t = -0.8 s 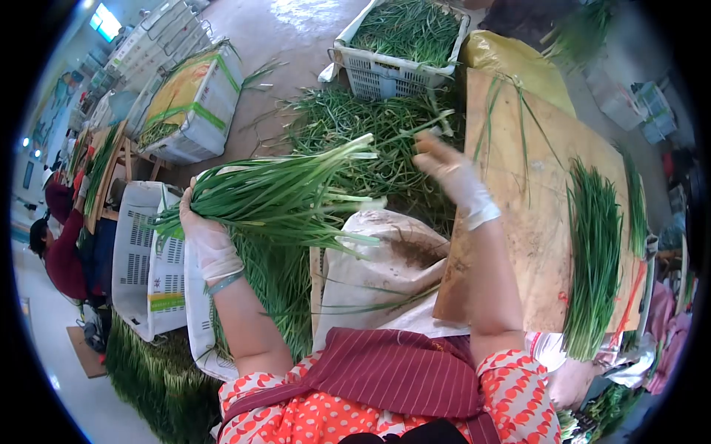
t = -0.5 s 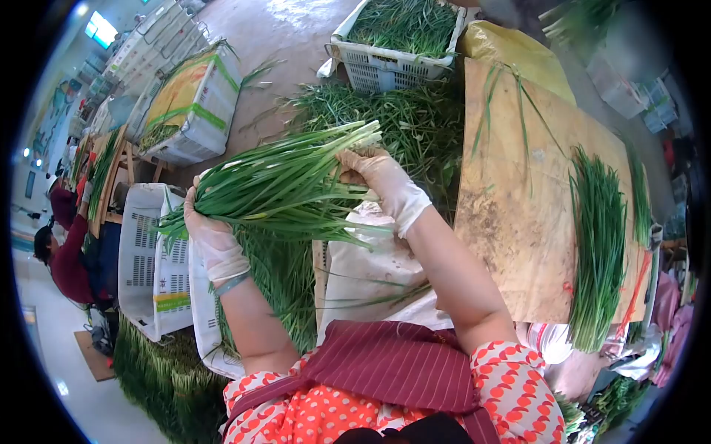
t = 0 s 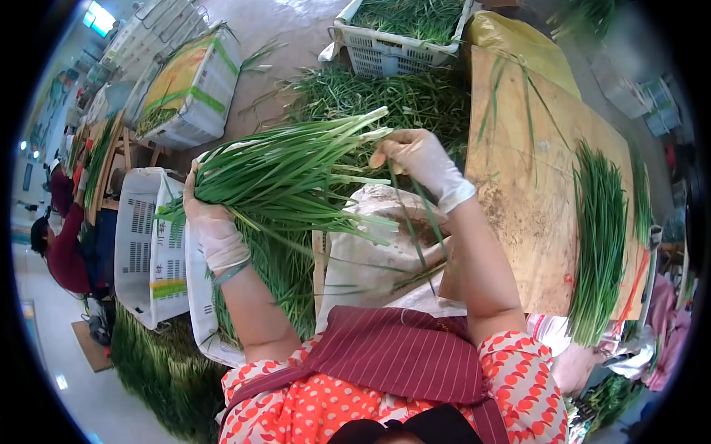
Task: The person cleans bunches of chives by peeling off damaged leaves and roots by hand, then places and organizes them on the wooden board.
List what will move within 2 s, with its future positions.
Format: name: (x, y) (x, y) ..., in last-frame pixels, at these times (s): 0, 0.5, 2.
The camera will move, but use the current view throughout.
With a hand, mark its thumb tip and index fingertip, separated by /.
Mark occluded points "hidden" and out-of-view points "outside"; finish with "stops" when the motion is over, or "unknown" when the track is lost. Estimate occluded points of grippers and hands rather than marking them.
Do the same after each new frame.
bunch of green chives: (278, 172) (272, 173) (255, 172)
left hand: (190, 176)/(193, 162) (189, 177)/(190, 161) (174, 185)/(174, 173)
right hand: (382, 142)/(377, 149) (376, 132)/(378, 100) (355, 129)/(353, 136)

